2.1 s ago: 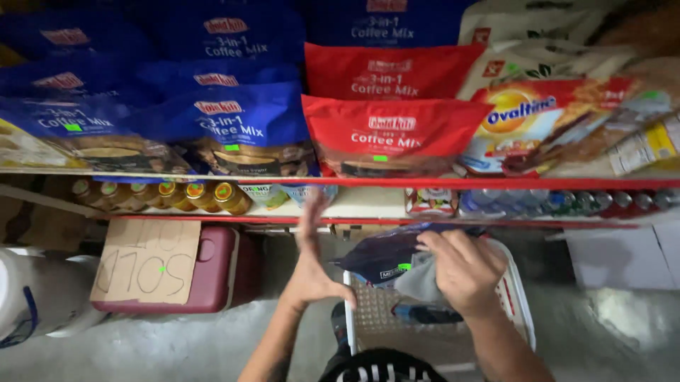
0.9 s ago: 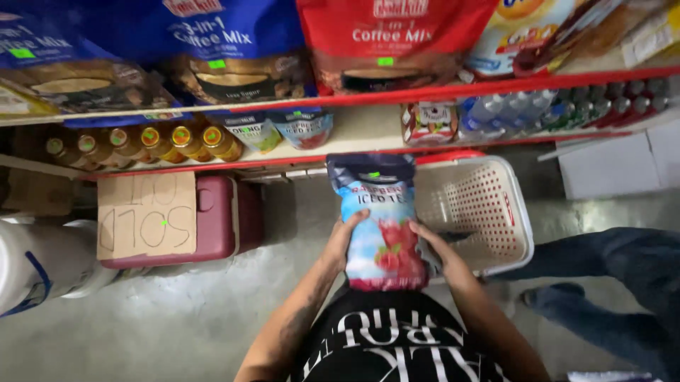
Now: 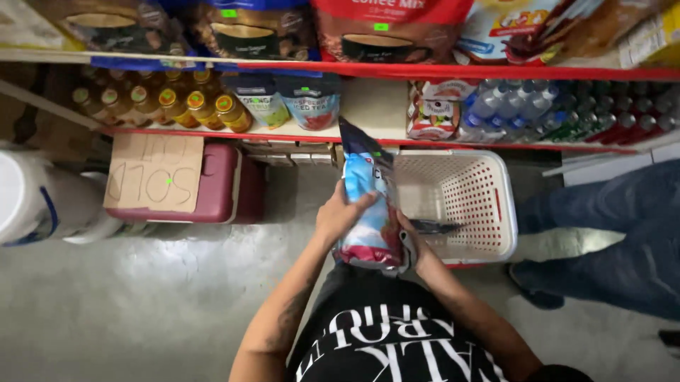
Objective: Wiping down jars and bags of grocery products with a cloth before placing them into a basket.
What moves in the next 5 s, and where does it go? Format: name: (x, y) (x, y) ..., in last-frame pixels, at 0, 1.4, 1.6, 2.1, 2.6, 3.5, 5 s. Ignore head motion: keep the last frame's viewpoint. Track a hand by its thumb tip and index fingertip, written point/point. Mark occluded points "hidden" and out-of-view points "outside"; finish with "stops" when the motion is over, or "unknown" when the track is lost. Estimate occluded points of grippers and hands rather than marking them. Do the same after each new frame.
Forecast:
raspberry iced tea pouch: (369, 202) (264, 150) (267, 164) (292, 161) (299, 168) (289, 168) (352, 178)
gray cloth: hidden (203, 177) (236, 122) (257, 198) (255, 220) (346, 163) (288, 154)
left hand: (369, 194)/(344, 179) (204, 168)/(236, 164) (205, 174)/(235, 168) (243, 184)/(263, 174) (294, 174)/(303, 163) (267, 191)/(268, 168) (316, 184)/(311, 172)
right hand: (401, 210)/(385, 211) (212, 200)/(176, 183) (249, 131)/(227, 106) (265, 187)/(247, 161) (256, 248)/(236, 224) (329, 159)/(346, 139) (360, 178)/(371, 157)

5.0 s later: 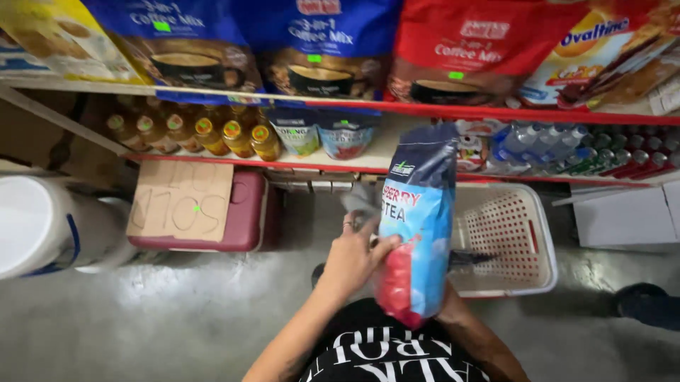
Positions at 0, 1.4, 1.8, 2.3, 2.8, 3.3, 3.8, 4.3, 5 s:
raspberry iced tea pouch: (418, 225) (468, 233) (426, 214) (365, 212) (343, 200) (389, 202) (491, 163) (387, 188) (431, 203)
gray cloth: (359, 202) (497, 282) (490, 229) (330, 186) (310, 233) (397, 256) (488, 281) (462, 212) (453, 239)
left hand: (392, 235)/(379, 219) (459, 264)/(437, 234) (414, 241)/(413, 218) (340, 246)/(345, 222) (326, 234)/(332, 217) (350, 235)/(363, 205) (423, 218)/(405, 160) (400, 187)/(410, 176) (432, 229)/(404, 188)
right hand: (422, 225)/(426, 201) (474, 287)/(473, 259) (459, 250)/(489, 213) (324, 242)/(334, 184) (328, 267)/(332, 229) (401, 216)/(416, 197) (437, 246)/(466, 206) (454, 216)/(457, 179) (444, 240)/(456, 203)

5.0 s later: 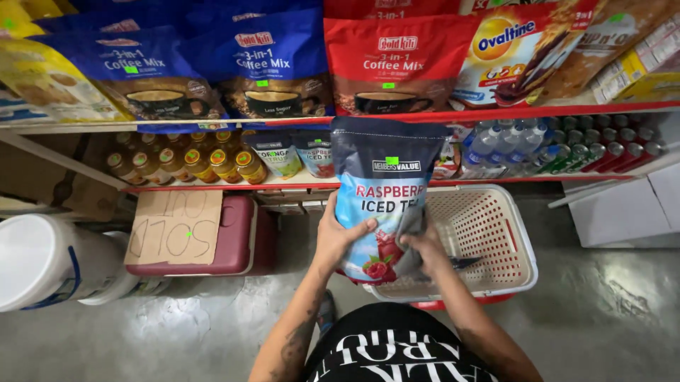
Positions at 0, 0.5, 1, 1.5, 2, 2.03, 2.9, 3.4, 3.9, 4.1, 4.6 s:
raspberry iced tea pouch: (382, 202) (367, 197) (379, 202) (401, 193) (339, 200) (342, 207) (296, 187) (349, 161) (360, 164) (359, 164) (376, 174)
gray cloth: (412, 236) (394, 238) (430, 175) (454, 258) (378, 216) (377, 193) (359, 214) (386, 235) (445, 192) (438, 182) (447, 152)
left hand: (374, 222)/(352, 189) (356, 216)/(343, 191) (367, 220)/(351, 194) (379, 215)/(360, 182) (339, 208)/(355, 190) (342, 208)/(354, 192) (299, 198)/(314, 188) (322, 193)/(291, 152) (341, 194)/(344, 168) (346, 191)/(342, 170) (363, 197)/(350, 174)
right hand: (402, 236)/(415, 202) (388, 230)/(403, 204) (429, 169)/(421, 168) (443, 227)/(427, 216) (375, 236)/(380, 194) (370, 221)/(376, 187) (365, 212)/(353, 206) (393, 210)/(369, 195) (435, 216)/(440, 194) (436, 212)/(430, 183) (440, 165)/(449, 155)

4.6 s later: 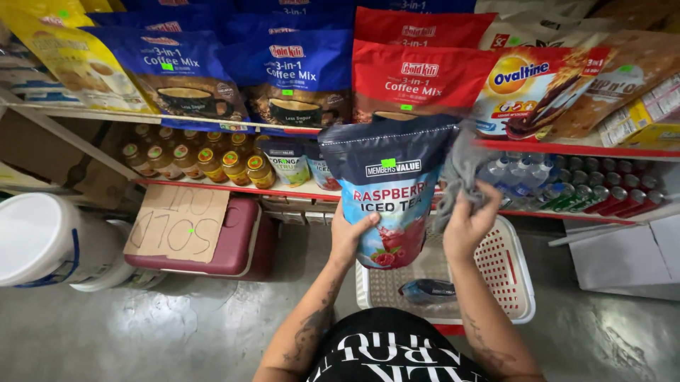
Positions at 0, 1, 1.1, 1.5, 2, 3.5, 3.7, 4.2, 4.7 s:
raspberry iced tea pouch: (390, 194) (350, 196) (340, 199) (312, 225) (334, 203) hidden hidden hidden hidden
gray cloth: (461, 180) (403, 176) (401, 174) (365, 233) (350, 198) (397, 198) (398, 200) (405, 203) (424, 251)
left hand: (376, 215)/(364, 192) (340, 215)/(335, 201) (331, 217)/(327, 204) (307, 252)/(291, 229) (324, 232)/(314, 207) (383, 187)/(381, 186) (374, 189)/(378, 190) (379, 204)/(378, 197) (410, 281)/(410, 261)
right hand: (453, 192)/(462, 184) (395, 170)/(391, 165) (387, 172)/(386, 168) (352, 224)/(349, 219) (378, 217)/(370, 206) (402, 173)/(405, 170) (401, 174)/(404, 169) (406, 198)/(408, 191) (444, 287)/(437, 271)

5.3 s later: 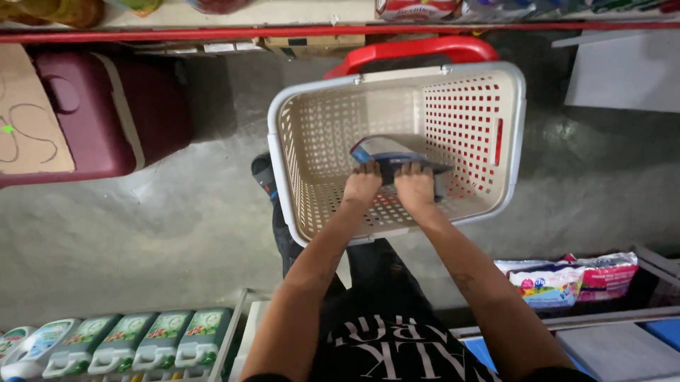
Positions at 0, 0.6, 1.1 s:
gray cloth: (433, 191) (484, 199) hidden
raspberry iced tea pouch: (395, 159) (409, 192) hidden
left hand: (372, 178)/(373, 163) (383, 191)/(387, 188) unknown
right hand: (400, 185)/(405, 174) (436, 196)/(428, 187) unknown

